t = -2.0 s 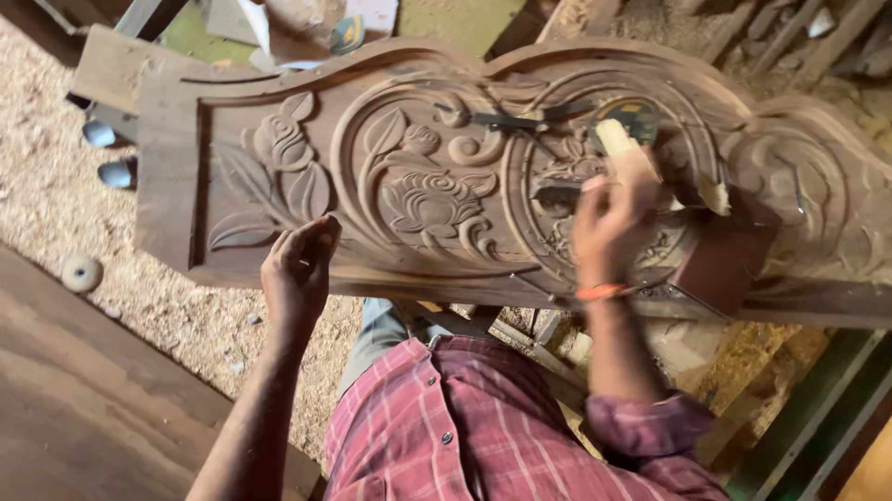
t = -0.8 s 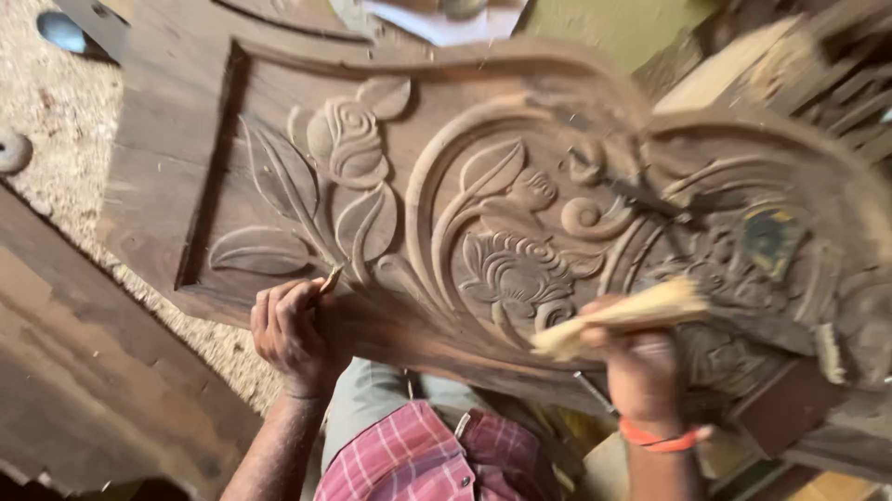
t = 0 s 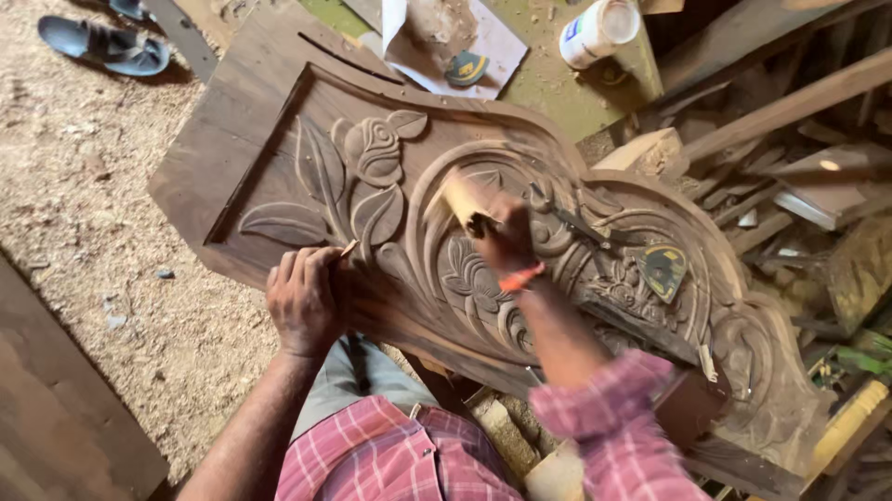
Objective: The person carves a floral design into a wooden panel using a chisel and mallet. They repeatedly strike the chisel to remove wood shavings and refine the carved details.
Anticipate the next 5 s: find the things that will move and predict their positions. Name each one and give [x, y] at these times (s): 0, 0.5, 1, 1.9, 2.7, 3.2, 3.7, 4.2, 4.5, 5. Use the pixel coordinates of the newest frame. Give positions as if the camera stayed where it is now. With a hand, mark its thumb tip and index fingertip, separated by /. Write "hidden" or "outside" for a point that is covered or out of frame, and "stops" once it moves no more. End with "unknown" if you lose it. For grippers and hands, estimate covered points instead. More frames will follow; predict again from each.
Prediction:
pale split wood piece: [467, 202] [480, 165] [417, 230] [517, 105] [557, 91] [636, 160] [528, 314] [561, 333] [522, 324] [691, 334]
small folded brown sandpaper: [347, 249] [345, 254] [338, 256] [353, 251] [352, 247] [356, 245] [372, 261] [382, 269] [405, 285] [416, 320]
left hand: [346, 263]/[337, 253] [345, 261]/[335, 254] [352, 263]/[335, 245] [348, 266]/[352, 242] [351, 259]/[353, 241] [352, 256]/[351, 240] [357, 261]/[358, 244] [361, 258]/[350, 250] [382, 272]/[377, 268] [395, 307]/[378, 297]
right hand: [457, 204]/[463, 195] [454, 172]/[456, 155] [463, 157]/[457, 162] [527, 91]/[523, 84] [573, 73]/[569, 52] [622, 168]/[621, 154] [531, 300]/[531, 284] [537, 331]/[539, 334] [506, 326]/[512, 337] [658, 327]/[664, 319]

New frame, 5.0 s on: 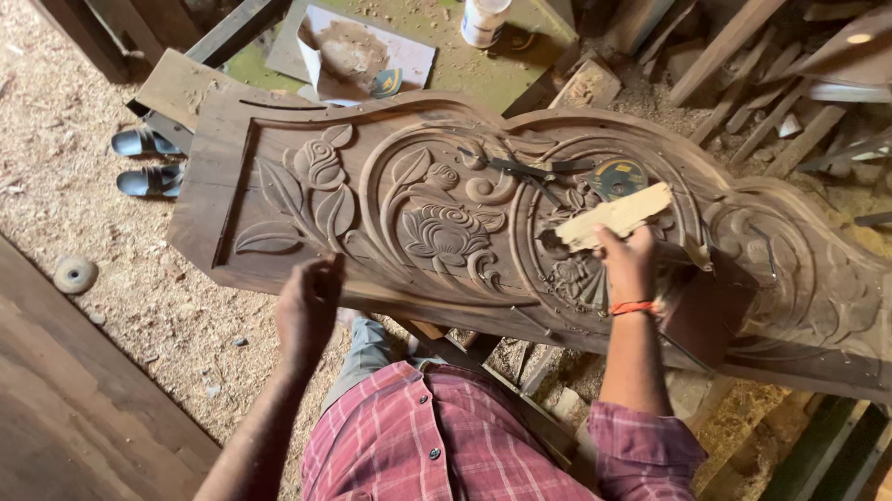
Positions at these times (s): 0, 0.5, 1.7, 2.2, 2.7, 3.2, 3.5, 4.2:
pale split wood piece: [615, 217] [642, 205] [633, 194] stops
thin metal chisel: [486, 160] [486, 160] [470, 150] [550, 202] [582, 280] [563, 293] [566, 297] [495, 274]
small folded brown sandpaper: [334, 260] [345, 199] hidden [539, 260] stops
left hand: [342, 270]/[328, 266] [349, 207]/[347, 206] [419, 280]/[429, 259] [327, 367]/[341, 347] [292, 375]/[298, 351] [302, 347]/[309, 319] [300, 345]/[304, 319] [288, 359]/[284, 330]
right hand: [597, 227]/[604, 219] [636, 217]/[637, 216] [464, 151]/[463, 149] [557, 201]/[550, 201] [586, 289]/[583, 279] [567, 296]/[569, 283] [565, 294]/[567, 283] [497, 263]/[498, 259]

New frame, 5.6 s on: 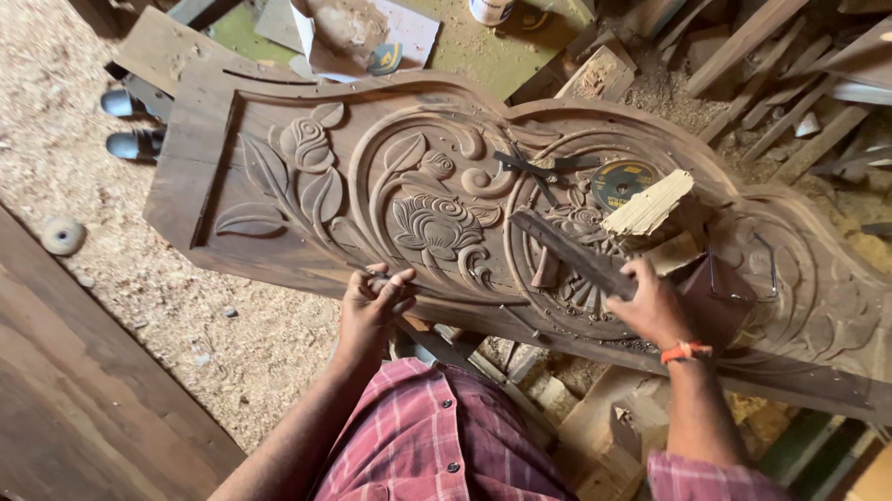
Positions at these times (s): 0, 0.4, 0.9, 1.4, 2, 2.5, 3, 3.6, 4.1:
long dark wooden mallet bar: [578, 257] [544, 290] [691, 306] [559, 279] [554, 273] [566, 230] [554, 221] [550, 212] [534, 222]
thin metal chisel: [382, 280] [435, 242] [450, 224] [467, 204] [483, 204] stops
left hand: [392, 278]/[386, 267] [432, 255]/[431, 224] [426, 274]/[435, 264] [508, 215]/[502, 212] [523, 193]/[515, 199] [518, 188]/[512, 196] [518, 188]/[509, 199] [518, 195]/[509, 203] [518, 207]/[511, 208]
right hand: [610, 300]/[629, 274] [550, 339]/[535, 330] [658, 286]/[631, 246] [548, 305]/[552, 289] [533, 318]/[543, 304] [533, 291]/[548, 275] [523, 278]/[545, 261] [523, 261]/[565, 237] [513, 272]/[554, 247]

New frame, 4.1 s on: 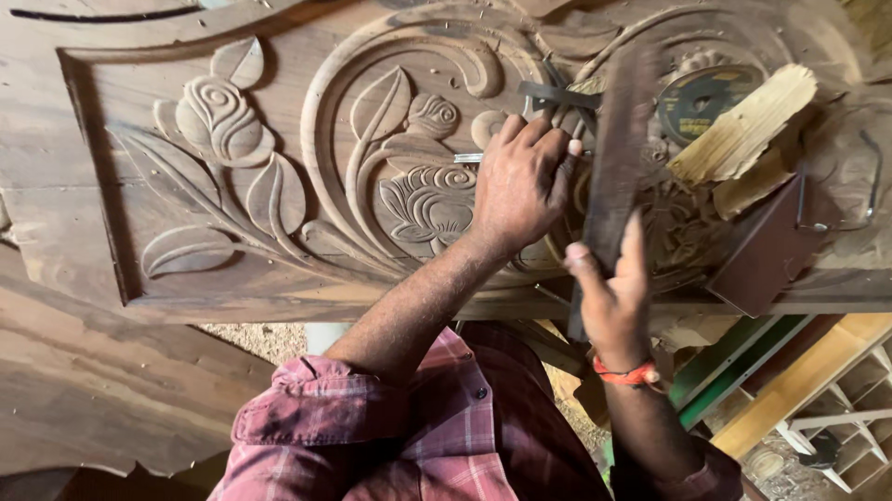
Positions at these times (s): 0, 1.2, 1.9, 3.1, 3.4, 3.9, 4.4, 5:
long dark wooden mallet bar: [610, 188] [645, 189] [636, 201] [616, 212] [631, 215] [587, 205] [638, 216] [601, 203]
left hand: [574, 150]/[560, 149] [576, 155]/[558, 150] [573, 156]/[554, 154] [565, 162]/[547, 160] [563, 161]/[542, 156] [559, 160]/[539, 162] stops
right hand: [576, 248]/[627, 194] [579, 250]/[631, 211] [578, 254]/[628, 215] [569, 259]/[657, 228] [570, 255]/[656, 229] [537, 260]/[596, 215] [559, 257]/[598, 230] [541, 252]/[566, 225]

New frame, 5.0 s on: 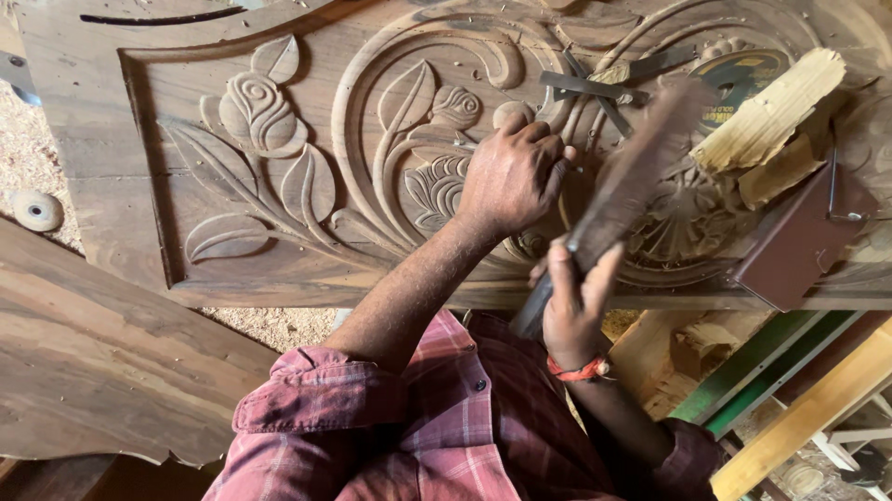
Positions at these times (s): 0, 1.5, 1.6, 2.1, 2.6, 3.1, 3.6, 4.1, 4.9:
long dark wooden mallet bar: [613, 202] [625, 205] [584, 194] [641, 197] [576, 189] [627, 189] [573, 182] [615, 176] [593, 172]
thin metal chisel: [517, 153] [507, 148] [505, 146] [505, 147] [497, 142] [497, 141] [493, 136] [489, 130] [484, 130]
left hand: [569, 158]/[547, 160] [563, 142]/[542, 145] [562, 141]/[542, 145] [558, 138]/[539, 146] [554, 131]/[534, 141] [551, 130]/[531, 139] [547, 117]/[530, 130] [542, 109]/[526, 126] [536, 102]/[519, 120]
right hand: [550, 249]/[578, 223] [562, 250]/[634, 216] [541, 251]/[593, 211] [571, 248]/[623, 215] [557, 242]/[592, 206] [566, 244]/[607, 204] [546, 241]/[585, 199] [565, 232]/[606, 188] [574, 224]/[596, 189]

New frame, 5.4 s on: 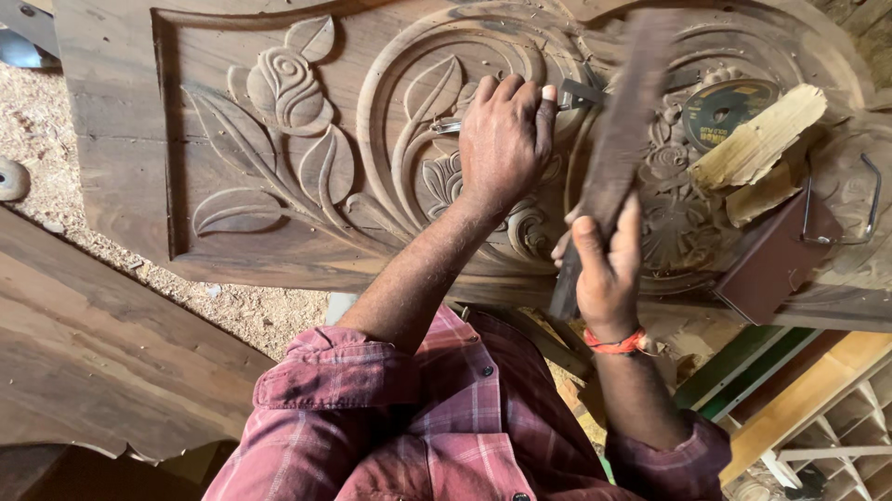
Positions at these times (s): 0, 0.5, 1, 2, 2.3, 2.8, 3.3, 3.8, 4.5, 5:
long dark wooden mallet bar: [613, 164] [581, 167] [584, 165] [703, 223] [686, 240] [685, 232] [673, 210] [672, 202] [646, 176] [694, 176]
thin metal chisel: [499, 120] [497, 115] [493, 115] [545, 234] [545, 208] [553, 142] stops
left hand: [551, 90]/[532, 110] [548, 83]/[532, 104] [541, 80]/[525, 103] [593, 251]/[573, 243] [589, 209]/[567, 207] [601, 125]/[590, 121] [597, 114]/[583, 120] [594, 111]/[581, 121] [598, 117]/[583, 124] [599, 126]/[586, 129]
right hand: [576, 218]/[599, 175] [571, 221]/[589, 174] [574, 213]/[590, 165] [647, 259]/[687, 222] [636, 274]/[664, 246] [634, 269]/[663, 237] [622, 259]/[656, 220] [619, 255]/[655, 213] [617, 234]/[656, 183] [615, 227]/[651, 196]

